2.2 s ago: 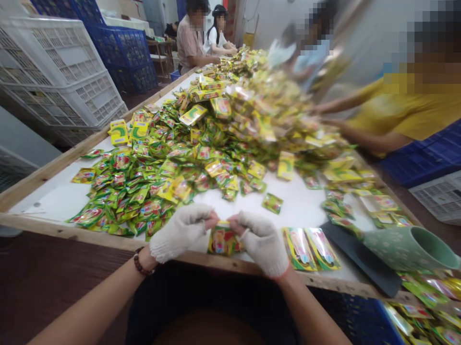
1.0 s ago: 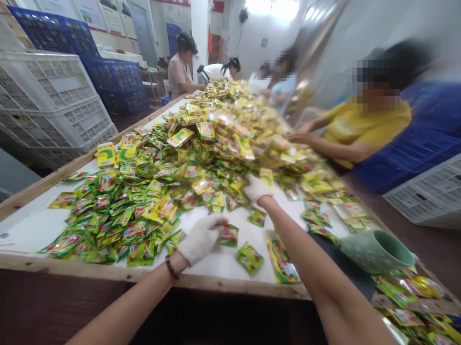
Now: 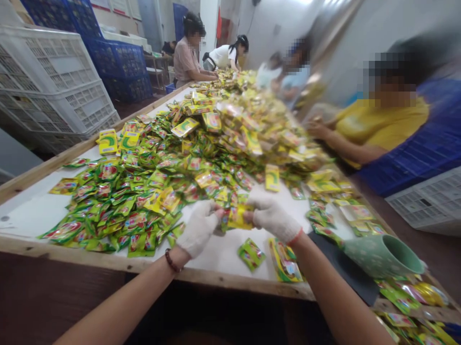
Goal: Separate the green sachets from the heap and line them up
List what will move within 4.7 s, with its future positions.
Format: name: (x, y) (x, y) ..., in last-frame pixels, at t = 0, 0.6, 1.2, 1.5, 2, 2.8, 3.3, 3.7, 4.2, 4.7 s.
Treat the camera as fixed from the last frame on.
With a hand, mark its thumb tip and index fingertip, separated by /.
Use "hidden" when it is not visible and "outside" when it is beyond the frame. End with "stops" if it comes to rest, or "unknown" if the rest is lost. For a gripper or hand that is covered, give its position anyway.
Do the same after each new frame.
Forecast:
yellow packet with clear window: (272, 178) (273, 174) (221, 220) (212, 231) (217, 237) (224, 239) (221, 234) (219, 234) (215, 250) (213, 252)
handful of small sachets: (235, 217) (221, 213) (246, 247) (257, 226) (245, 237) (240, 237) hidden hidden hidden hidden
left hand: (226, 209)/(222, 212) (235, 217)/(228, 210) (233, 221)/(239, 219) (223, 243)/(213, 219) (224, 250)/(215, 224) (224, 242)/(221, 223) (229, 244)/(217, 220) (222, 236)/(220, 237) (215, 236)/(218, 230) (214, 232)/(213, 233)
right hand: (245, 212)/(242, 210) (266, 182)/(268, 181) (247, 244)/(243, 235) (256, 222)/(254, 219) (242, 232)/(240, 232) (239, 233)/(243, 238) (228, 238)/(221, 236) (230, 238)/(222, 237) (228, 236)/(227, 228) (227, 233)/(221, 231)

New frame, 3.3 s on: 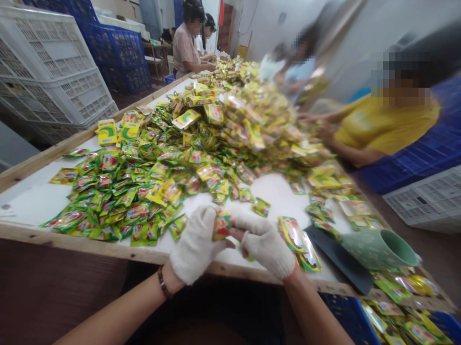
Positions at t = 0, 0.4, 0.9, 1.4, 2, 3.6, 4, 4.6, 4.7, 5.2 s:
yellow packet with clear window: (223, 225) (221, 225) (217, 240) (215, 242) (215, 243) (332, 253) outside hidden hidden hidden
stack of filled yellow packets: (305, 254) (305, 254) (305, 254) (305, 254) (305, 254) (330, 258) outside hidden hidden hidden
left hand: (229, 235)/(218, 213) (224, 227)/(221, 228) (216, 227)/(219, 222) (215, 223)/(214, 225) (212, 234)/(216, 231) unknown
right hand: (229, 229)/(222, 227) (231, 229)/(223, 228) (230, 227)/(228, 220) (228, 225)/(222, 223) (230, 236)/(221, 229) (338, 262)/(317, 232) outside (394, 213)/(381, 206) (318, 185)/(312, 182) (255, 153)/(258, 149)

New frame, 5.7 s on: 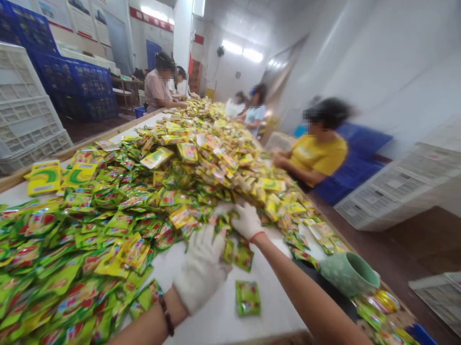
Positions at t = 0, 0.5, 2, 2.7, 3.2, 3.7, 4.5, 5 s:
handful of small sachets: hidden hidden (232, 249) (229, 244) (231, 242) (238, 250) (253, 267) (245, 281)
yellow packet with clear window: hidden hidden hidden hidden hidden (271, 232) (227, 273) (223, 282)
left hand: (226, 264)/(224, 235) (174, 252)/(180, 243) (232, 251)/(233, 247) (230, 245)/(228, 242) (232, 251)/(232, 247) (212, 235)/(228, 225) (218, 286)/(224, 265) (208, 297)/(220, 267)
right hand: (232, 219)/(232, 213) (250, 248)/(247, 239) (232, 251)/(229, 246) (269, 215)/(267, 209) (273, 230)/(274, 226) (271, 233)/(270, 227) (249, 256)/(247, 256) (248, 276)/(243, 270)

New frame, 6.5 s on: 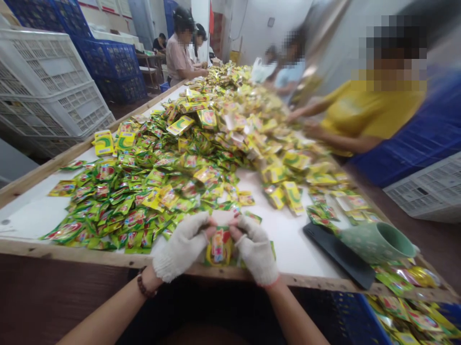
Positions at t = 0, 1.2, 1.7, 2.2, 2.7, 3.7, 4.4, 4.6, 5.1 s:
yellow packet with clear window: (220, 241) (226, 240) (293, 250) stops
handful of small sachets: hidden hidden (244, 198) (248, 199) (256, 205) (269, 201) (253, 228) (249, 226) (247, 228)
yellow packet with clear window: (292, 196) (292, 196) (292, 196) (292, 196) (292, 196) hidden (226, 226) (232, 233) (238, 232)
left hand: (216, 229)/(215, 229) (216, 229)/(223, 226) (240, 213)/(246, 204) (239, 196)/(239, 198) (249, 210)/(250, 204) (255, 195)/(249, 188) (216, 232)/(229, 215) (223, 238)/(235, 220) (225, 237)/(238, 217)
right hand: (229, 227)/(228, 229) (239, 228)/(233, 223) (267, 212)/(263, 213) (252, 216)/(250, 213) (257, 204)/(257, 201) (277, 211)/(265, 208) (249, 219)/(253, 223) (249, 212)/(254, 221) (252, 227)/(244, 228)

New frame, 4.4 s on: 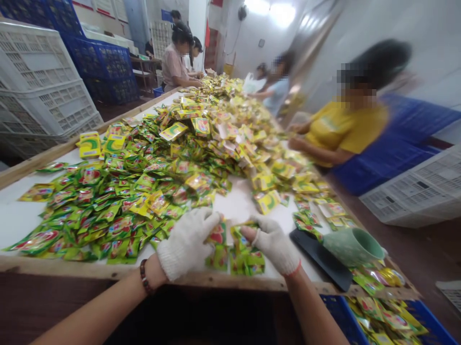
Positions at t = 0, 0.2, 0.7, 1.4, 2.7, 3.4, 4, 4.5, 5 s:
yellow packet with clear window: (217, 233) (222, 241) (228, 239) (220, 245) (218, 254) (217, 245) (264, 239) (282, 242) (282, 242)
left hand: (207, 239)/(220, 221) (213, 246)/(226, 227) (215, 245)/(229, 224) (211, 237)/(213, 224) (207, 254)/(218, 245) (209, 243)/(211, 252) (208, 230)/(210, 231) (212, 225)/(208, 227) (217, 219)/(210, 223)
right hand: (240, 226)/(243, 229) (239, 219)/(244, 228) (242, 233)/(234, 235) (231, 233)/(229, 228) (231, 254)/(220, 247) (234, 250)/(220, 247) (272, 222)/(267, 224) (224, 234)/(228, 228) (226, 229)/(228, 226)

